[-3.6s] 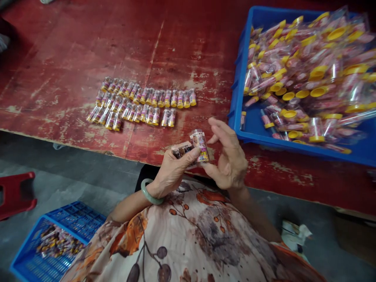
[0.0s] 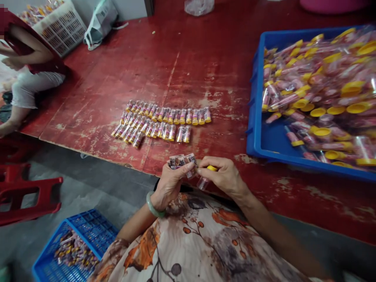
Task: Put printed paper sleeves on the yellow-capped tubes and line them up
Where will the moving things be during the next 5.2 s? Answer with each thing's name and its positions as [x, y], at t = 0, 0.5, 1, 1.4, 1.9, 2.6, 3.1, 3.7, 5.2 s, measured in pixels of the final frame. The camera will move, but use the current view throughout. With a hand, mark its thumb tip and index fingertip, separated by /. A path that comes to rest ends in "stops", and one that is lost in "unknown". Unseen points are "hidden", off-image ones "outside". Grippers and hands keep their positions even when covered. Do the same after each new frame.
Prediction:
stack of printed paper sleeves: [181, 162] [174, 157] [173, 157] [173, 159] [178, 162] [182, 168] stops
yellow-capped tube: [206, 176] [213, 177] [213, 176] [209, 176] [199, 170] [199, 168] [199, 169] [200, 170] [197, 168]
left hand: [195, 164]/[191, 161] [189, 159]/[185, 156] [188, 157]/[184, 157] [187, 157]/[186, 160] [194, 164]/[190, 165] [201, 178]/[199, 169] [204, 180]/[202, 172] [206, 182]/[202, 174] [204, 179]/[202, 172]
right hand: [196, 169]/[200, 175] [214, 174]/[210, 170] [211, 179]/[213, 172] [205, 181]/[211, 174] [199, 182]/[201, 173] [211, 181]/[205, 177] [213, 181]/[207, 179] [213, 180]/[209, 182] [208, 177]/[205, 182]

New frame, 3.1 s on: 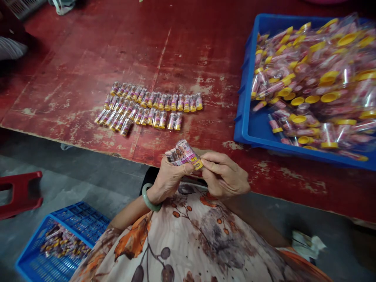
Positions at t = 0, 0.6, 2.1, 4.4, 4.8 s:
stack of printed paper sleeves: [175, 156] [176, 157] [174, 156] [160, 155] [158, 145]
yellow-capped tube: [190, 155] [191, 156] [187, 155] [135, 129] [135, 129]
yellow-capped tube: [259, 106] [259, 106] [259, 106] [189, 144] [193, 151]
left hand: [195, 165]/[193, 158] [197, 166]/[193, 160] [195, 164]/[193, 158] [168, 158]/[176, 148] [167, 142]/[169, 140]
right hand: [204, 165]/[199, 164] [204, 165]/[201, 167] [199, 162]/[196, 167] [173, 151]/[173, 146] [192, 155]/[181, 140]

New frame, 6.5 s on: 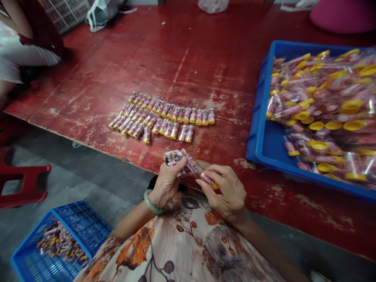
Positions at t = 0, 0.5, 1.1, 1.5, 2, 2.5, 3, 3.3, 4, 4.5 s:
stack of printed paper sleeves: [173, 158] [175, 158] [185, 163] [186, 166] [187, 167] [189, 168] [191, 170] [192, 169] [191, 172] [186, 163]
yellow-capped tube: [203, 175] [195, 166] [201, 164] [202, 167] [203, 166] [206, 167] [208, 171] [208, 171] [208, 173] [201, 166]
left hand: [187, 157]/[185, 156] [191, 160]/[187, 159] [204, 171]/[200, 167] [209, 176]/[203, 173] [207, 174]/[202, 170] [207, 176]/[205, 168] [209, 179]/[207, 171] [208, 178]/[206, 172] [210, 182]/[208, 174] [204, 172]/[201, 167]
right hand: [202, 179]/[204, 175] [204, 182]/[203, 169] [212, 176]/[211, 172] [213, 178]/[211, 177] [213, 178]/[212, 178] [208, 181]/[215, 156] [205, 182]/[212, 158] [206, 180]/[212, 160] [206, 185]/[214, 164] [200, 179]/[203, 152]

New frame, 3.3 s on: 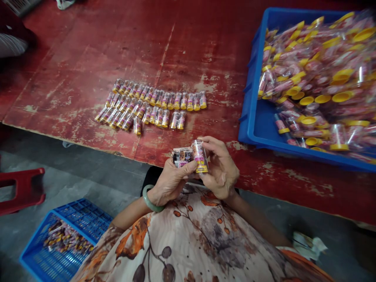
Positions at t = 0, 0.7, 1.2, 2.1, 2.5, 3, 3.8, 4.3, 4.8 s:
stack of printed paper sleeves: [183, 156] [182, 159] [177, 150] [168, 140] [183, 146] [173, 146] [164, 148] [169, 153] [163, 153]
yellow-capped tube: [200, 157] [200, 159] [193, 152] [187, 120] stops
yellow-capped tube: [280, 124] [280, 124] [280, 124] [280, 124] [246, 142] [203, 164] hidden hidden [197, 155]
left hand: [199, 163]/[198, 157] [201, 167]/[199, 159] [195, 158]/[193, 153] [175, 136]/[176, 135] [198, 148]/[193, 144] [190, 148]/[184, 146] [170, 147]/[172, 142] [180, 155]/[181, 139] [178, 154]/[180, 151]
right hand: [198, 166]/[202, 145] [198, 170]/[205, 148] [193, 165]/[193, 137] [222, 117]/[221, 103] [259, 109]/[274, 114] [197, 155]/[196, 153] unknown

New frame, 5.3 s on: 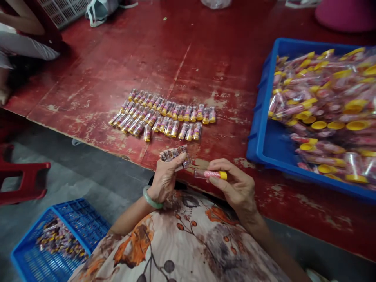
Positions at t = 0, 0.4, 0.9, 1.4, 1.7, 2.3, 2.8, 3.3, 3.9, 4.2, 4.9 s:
stack of printed paper sleeves: [173, 154] [176, 156] [176, 158] [178, 158] [179, 158] [177, 158] [177, 161] [172, 157] [186, 164] [184, 164] [186, 167]
yellow-capped tube: [212, 175] [210, 173] [211, 175] [206, 177] [209, 173] [206, 171] [205, 172] [195, 165] [200, 164] [199, 168] [201, 168]
left hand: [186, 153]/[184, 153] [188, 153]/[186, 155] [186, 153]/[184, 154] [188, 152]/[187, 155] [190, 152]/[189, 156] [188, 152]/[188, 156] [187, 152]/[187, 158] [189, 159]/[187, 159] [203, 170]/[203, 169] [200, 168]/[201, 175] [207, 173]/[205, 173]
right hand: [210, 177]/[210, 172] [209, 175]/[210, 169] [211, 177]/[211, 172] [203, 181]/[209, 174] [207, 177]/[212, 170] [206, 175]/[208, 168] [206, 176]/[208, 170] [204, 180]/[199, 166] [203, 176]/[205, 162] [205, 179]/[205, 166] [209, 178]/[208, 168]

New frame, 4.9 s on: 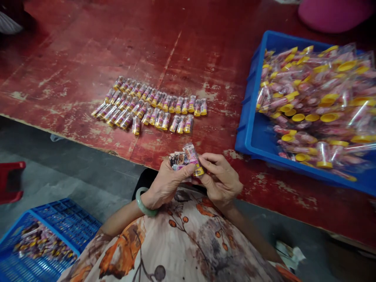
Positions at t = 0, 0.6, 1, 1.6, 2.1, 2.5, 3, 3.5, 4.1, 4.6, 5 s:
stack of printed paper sleeves: [177, 160] [182, 158] [175, 148] [161, 142] [165, 145] [175, 144] [175, 147] [171, 147] [171, 151] [180, 159] [179, 158]
yellow-capped tube: [193, 160] [196, 158] [201, 134] [199, 124] stops
yellow-capped tube: hidden hidden hidden hidden [299, 125] [200, 155] [201, 162] [205, 164] [194, 164] [196, 155] [195, 155]
left hand: [199, 165]/[197, 165] [200, 164]/[199, 163] [188, 142]/[189, 151] [166, 138]/[169, 136] [175, 142]/[175, 141] [185, 146]/[183, 146] [184, 147]/[183, 145] [182, 144]/[180, 146] [183, 149]/[180, 151] [195, 160]/[193, 160] [195, 160]/[194, 160]
right hand: [201, 170]/[200, 160] [205, 164]/[204, 150] [198, 130]/[203, 126] [254, 119]/[251, 117] [283, 123]/[288, 119] [204, 150]/[196, 153] [201, 152]/[197, 159] [205, 166]/[202, 161] [189, 171]/[195, 162] [196, 166]/[206, 153] [203, 169]/[202, 160]

